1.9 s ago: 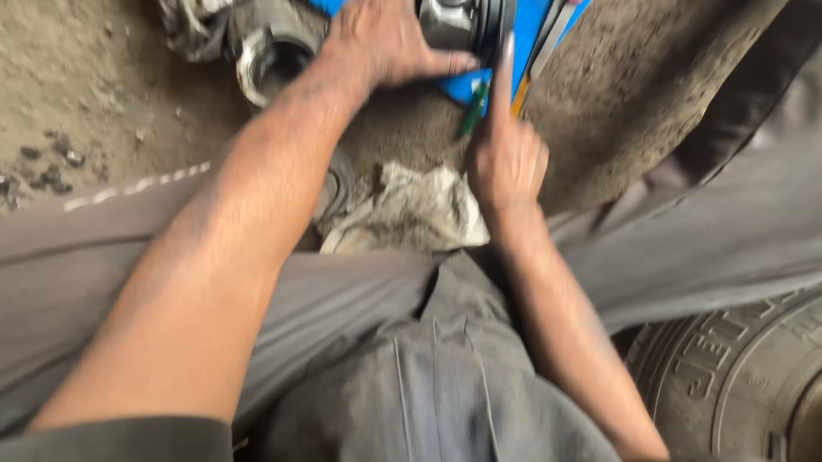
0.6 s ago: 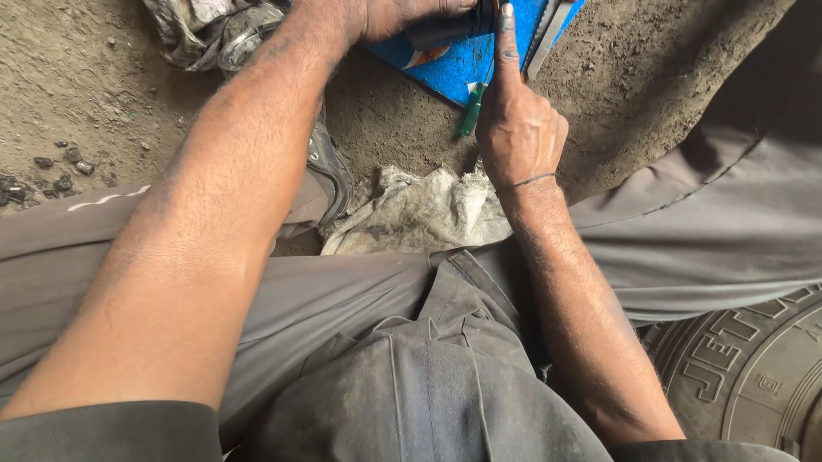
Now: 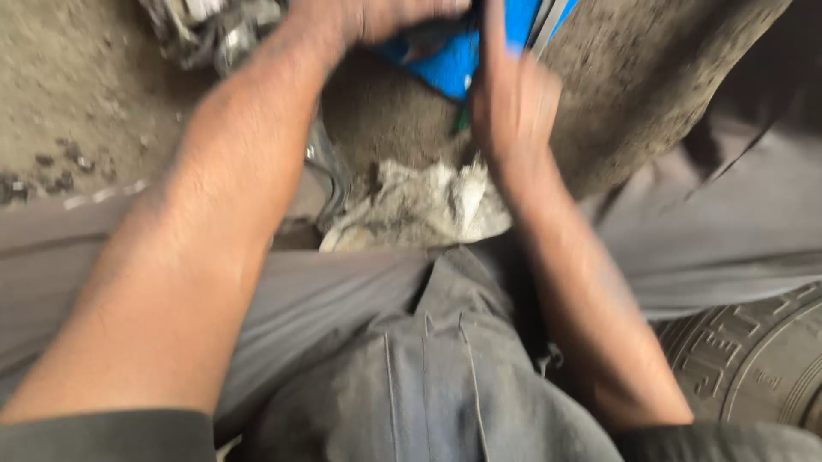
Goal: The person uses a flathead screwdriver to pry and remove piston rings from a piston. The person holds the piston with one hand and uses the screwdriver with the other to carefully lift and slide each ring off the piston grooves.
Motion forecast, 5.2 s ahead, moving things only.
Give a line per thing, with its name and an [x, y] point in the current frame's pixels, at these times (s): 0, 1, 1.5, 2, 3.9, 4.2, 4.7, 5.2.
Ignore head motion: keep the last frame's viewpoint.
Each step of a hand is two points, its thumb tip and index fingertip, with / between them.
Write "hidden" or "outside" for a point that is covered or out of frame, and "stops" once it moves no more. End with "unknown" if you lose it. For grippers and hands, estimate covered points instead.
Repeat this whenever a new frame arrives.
metal piston with connecting rod: [437, 26] [431, 44] [429, 56] hidden hidden [445, 12] [437, 18] [439, 24]
thin orange hacksaw blade: hidden hidden hidden [488, 35] hidden [487, 16] hidden hidden
left hand: [461, 8]/[443, 24] [463, 42]/[437, 53] [461, 56]/[431, 46] unknown
right hand: [491, 68]/outside [490, 88]/[500, 12] [481, 119]/[477, 36] [496, 110]/[515, 46] [479, 47]/outside [489, 73]/[503, 1] [487, 65]/outside [482, 76]/[498, 7]

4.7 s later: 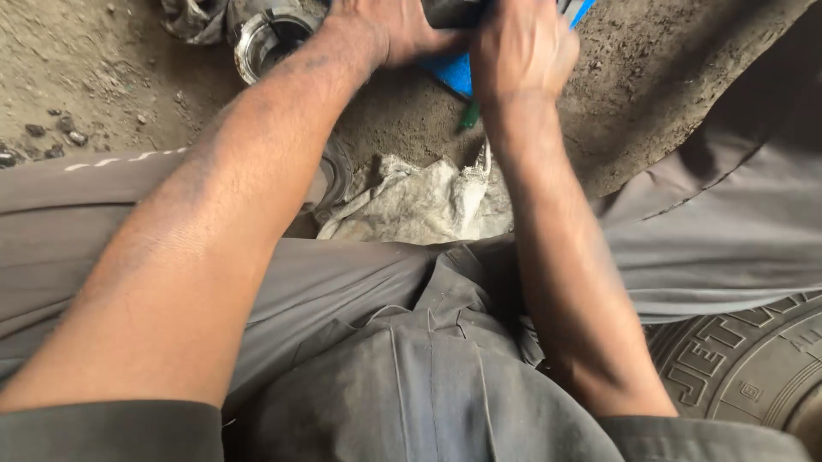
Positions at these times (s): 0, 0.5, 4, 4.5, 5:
metal piston with connecting rod: [452, 13] [454, 20] [452, 28] [458, 27] [464, 27]
thin orange hacksaw blade: hidden hidden hidden [501, 38] [537, 103]
left hand: [474, 55]/[411, 18] [479, 69]/[412, 24] [483, 20]/[462, 39] unknown
right hand: [502, 64]/outside [495, 75]/[519, 7] [518, 85]/[527, 9] [516, 98]/[525, 28] [522, 154]/[539, 99]

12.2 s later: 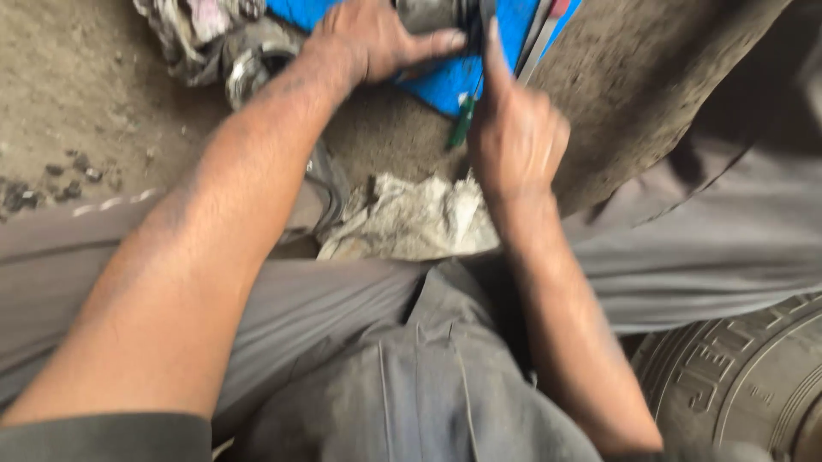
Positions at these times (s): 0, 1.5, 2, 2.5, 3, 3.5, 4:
metal piston with connecting rod: hidden outside [433, 2] outside outside outside [437, 26]
thin orange hacksaw blade: [483, 21] hidden [484, 15] [499, 49] [511, 78] outside outside
right hand: [497, 81]/[496, 7] [496, 67]/outside [489, 75]/outside [490, 1]/outside [511, 129]/[523, 96] [512, 13]/outside [492, 25]/[488, 33]

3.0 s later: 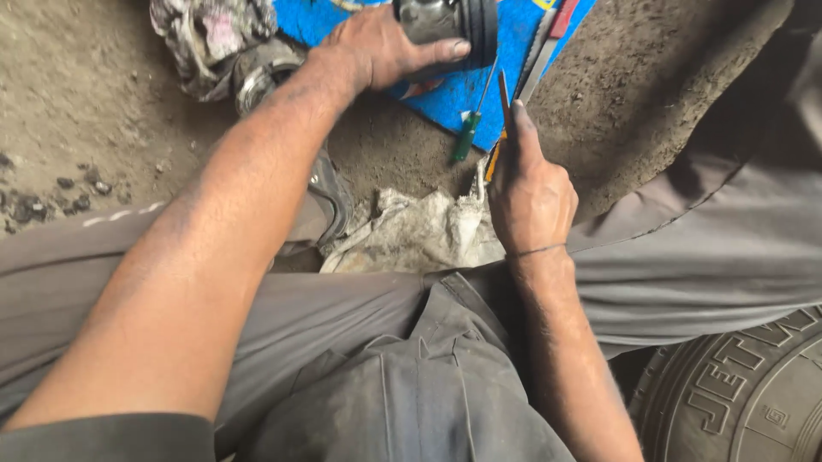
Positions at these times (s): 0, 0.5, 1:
metal piston with connecting rod: [442, 27] [448, 32] [436, 59]
thin orange hacksaw blade: [506, 105] [523, 28] [493, 22]
left hand: [463, 62]/[418, 29] [467, 31]/[438, 57] [446, 53]/[402, 77]
right hand: [508, 152]/[518, 122] [506, 48]/[525, 22] [488, 58]/[484, 65]

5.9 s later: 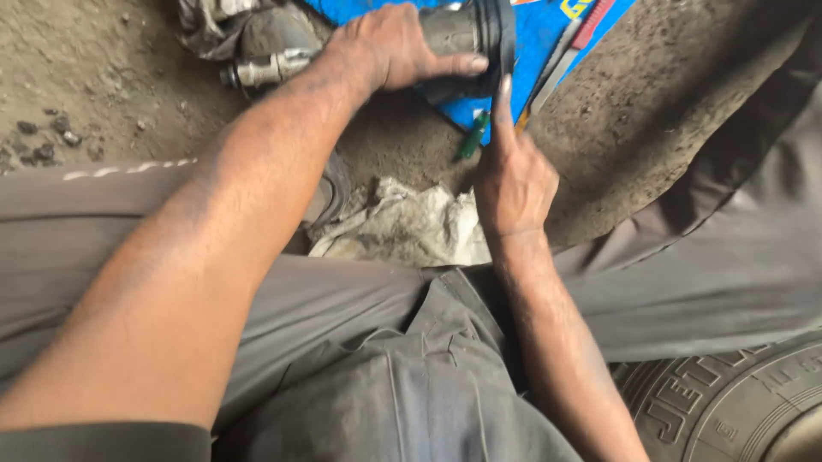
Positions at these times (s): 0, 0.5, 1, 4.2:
metal piston with connecting rod: hidden [476, 30] [468, 38] [452, 27]
thin orange hacksaw blade: [498, 71] [544, 103] [517, 67] [502, 56]
right hand: [504, 107]/[513, 33] [532, 158]/[550, 108] [523, 127]/[535, 94] [514, 54]/[499, 94]

